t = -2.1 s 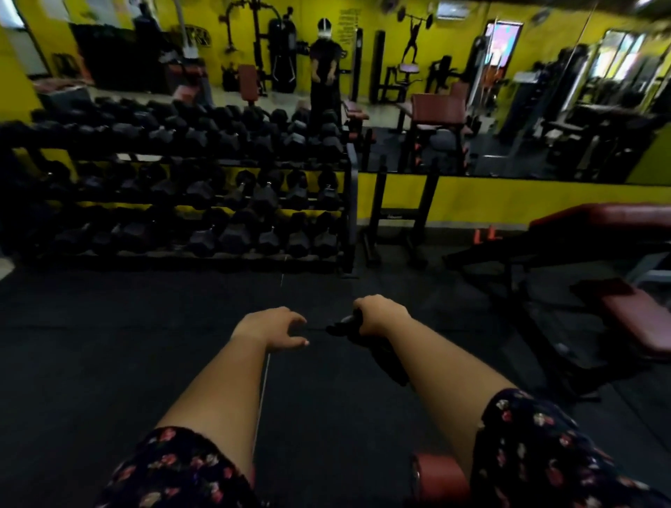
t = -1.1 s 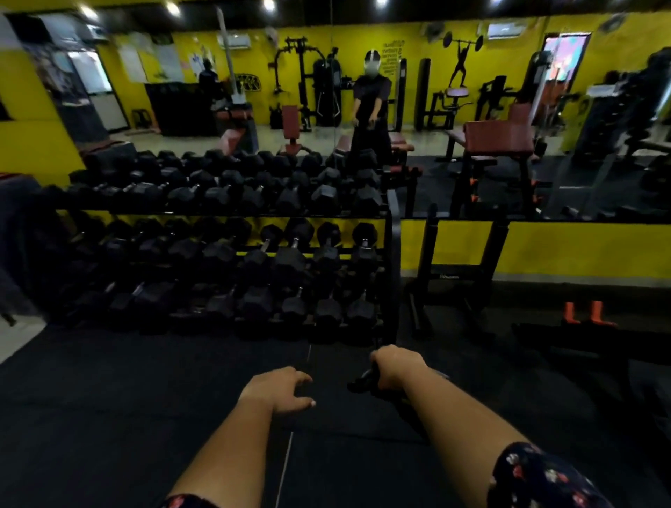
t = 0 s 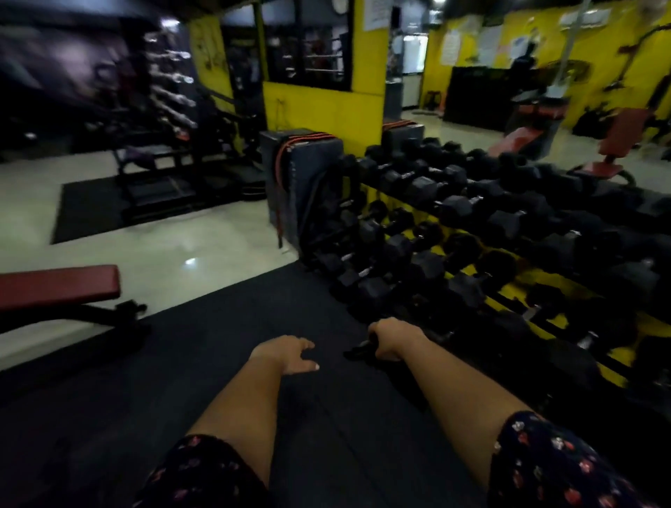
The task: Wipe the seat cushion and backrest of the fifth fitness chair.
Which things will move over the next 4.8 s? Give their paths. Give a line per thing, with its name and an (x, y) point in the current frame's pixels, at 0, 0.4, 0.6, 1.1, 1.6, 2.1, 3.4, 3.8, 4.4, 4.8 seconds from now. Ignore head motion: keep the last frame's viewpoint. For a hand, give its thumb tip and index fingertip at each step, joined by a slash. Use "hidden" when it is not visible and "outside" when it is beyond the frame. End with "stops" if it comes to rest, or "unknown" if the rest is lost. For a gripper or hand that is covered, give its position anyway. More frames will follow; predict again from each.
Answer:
dark grey and yellow cleaning cloth: (367, 351) (278, 299) (229, 316) (57, 391) outside outside outside outside outside outside
left hand: (318, 364)/(313, 340) (238, 331)/(223, 318) (184, 349)/(165, 338) outside outside outside outside outside outside outside
right hand: (381, 354)/(373, 342) (286, 298)/(281, 292) (239, 313)/(232, 307) (61, 382)/(42, 389) outside outside outside outside outside outside

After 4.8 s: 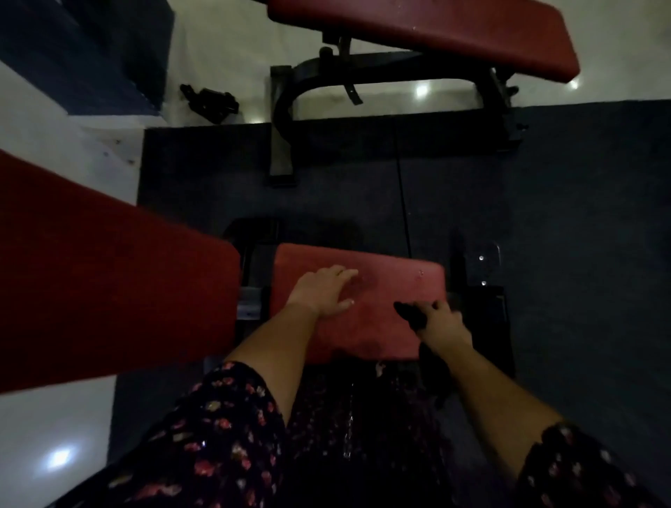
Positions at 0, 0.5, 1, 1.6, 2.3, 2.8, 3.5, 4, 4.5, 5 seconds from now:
dark grey and yellow cleaning cloth: (417, 320) (446, 301) (436, 311) (439, 279) (433, 268) (423, 335) (407, 272) (398, 342) (390, 281) (376, 328)
left hand: (352, 300)/(356, 267) (386, 293)/(396, 276) (390, 282)/(399, 266) (388, 279)/(399, 264) (388, 280)/(397, 262) (389, 280)/(396, 263) (371, 288)/(372, 270) (371, 288)/(372, 271) (355, 290)/(355, 273) (347, 292)/(348, 276)
right hand: (418, 324)/(415, 300) (440, 317)/(435, 290) (420, 323)/(428, 300) (425, 293)/(429, 270) (418, 275)/(422, 261) (410, 357)/(413, 328) (404, 288)/(401, 271) (390, 355)/(387, 336) (384, 303)/(380, 284) (376, 340)/(367, 324)

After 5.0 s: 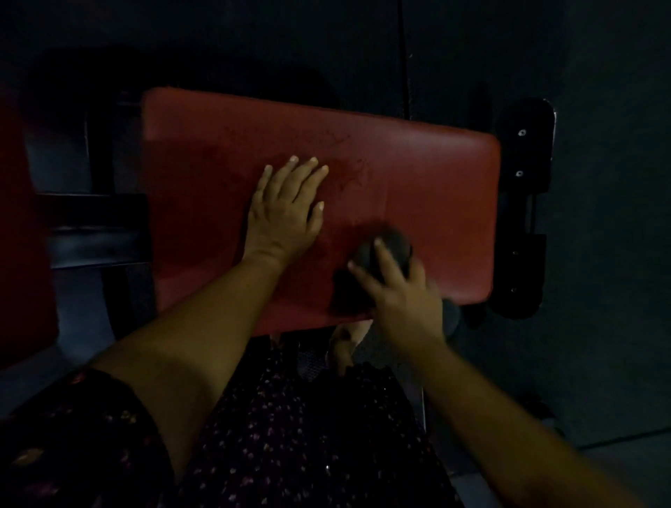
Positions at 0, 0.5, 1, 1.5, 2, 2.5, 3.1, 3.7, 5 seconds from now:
dark grey and yellow cleaning cloth: (373, 267) (365, 197) (354, 228) (341, 165) (313, 238) (294, 207) (294, 130) (281, 300) (191, 163)
left hand: (314, 199)/(314, 165) (292, 212)/(293, 180) (272, 216)/(267, 181) (272, 216)/(267, 182) (255, 222)/(251, 190) (243, 224)/(244, 195) (214, 253)/(207, 220) (198, 293)/(173, 261) (174, 327)/(145, 279)
right hand: (374, 291)/(356, 261) (355, 249)/(346, 204) (352, 266)/(335, 227) (334, 211)/(318, 170) (322, 274)/(294, 248) (300, 250)/(273, 224) (305, 149)/(269, 125) (286, 360)/(253, 331) (221, 186)/(167, 179)

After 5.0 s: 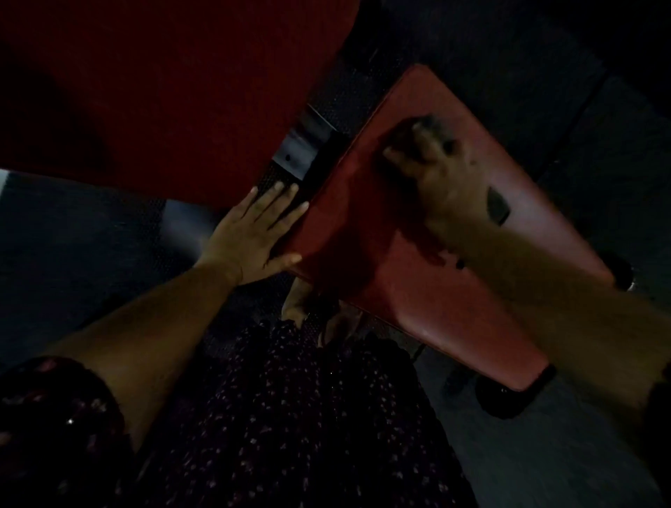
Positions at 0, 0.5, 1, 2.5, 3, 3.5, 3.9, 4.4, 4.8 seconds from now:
dark grey and yellow cleaning cloth: (417, 145) (365, 228) (430, 92) (511, 164) (511, 198) (481, 191) (527, 237) (562, 283) (555, 273)
left hand: (298, 252)/(300, 199) (296, 178)/(293, 136) (310, 255)/(304, 205) (435, 143)/(430, 92) (431, 146)/(443, 102) (430, 146)/(441, 109) (429, 145)/(441, 109) (428, 154)/(445, 122) (532, 224)/(578, 191)
right hand: (422, 176)/(388, 142) (350, 278)/(326, 245) (416, 129)/(387, 102) (497, 141)/(467, 103) (511, 161)/(507, 128) (507, 149)/(504, 117) (549, 186)/(554, 173) (585, 254)/(594, 231) (578, 246)/(586, 218)

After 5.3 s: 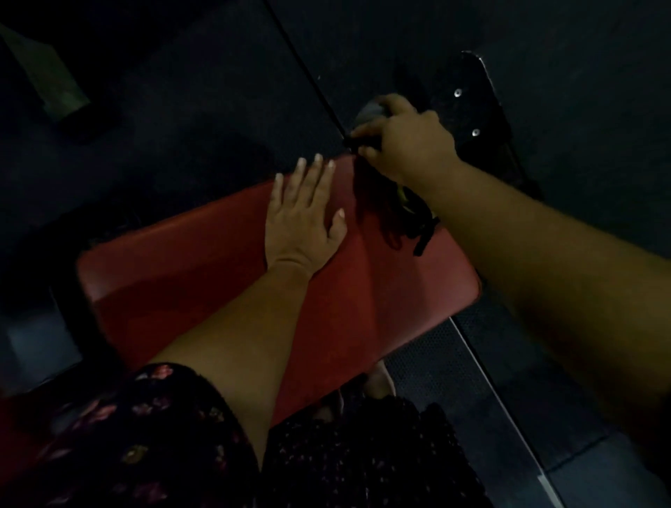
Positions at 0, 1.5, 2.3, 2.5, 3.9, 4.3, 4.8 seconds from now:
dark grey and yellow cleaning cloth: (398, 194) (447, 229) (453, 260) (462, 306) (407, 345) (377, 389) (298, 423)
left hand: (338, 211)/(325, 164) (336, 215)/(332, 170) (337, 216)/(335, 170) (337, 215)/(335, 167) (323, 347)/(346, 313) (322, 341)/(344, 315) (280, 346)/(299, 324)
right hand: (365, 154)/(356, 131) (438, 206)/(430, 165) (455, 235)/(452, 189) (466, 291)/(465, 246) (438, 330)/(466, 314) (403, 364)/(426, 342) (291, 463)/(267, 444)

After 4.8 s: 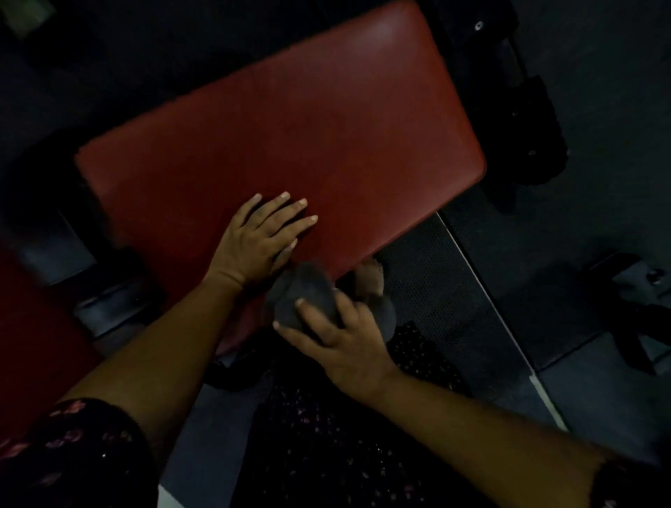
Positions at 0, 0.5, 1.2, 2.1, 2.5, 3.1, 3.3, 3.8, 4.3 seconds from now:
dark grey and yellow cleaning cloth: (315, 296) (310, 302) (243, 244) (109, 237) (140, 242) (183, 249) (213, 234) hidden hidden
left hand: (292, 232)/(309, 209) (237, 230)/(231, 199) (271, 335)/(239, 297) (244, 314)/(175, 283) (239, 320)/(184, 282) (245, 322)/(199, 285) (170, 332)/(142, 317) outside unknown
right hand: (310, 332)/(288, 313) (308, 337)/(290, 331) (268, 265)/(218, 260) (140, 227)/(110, 264) unknown

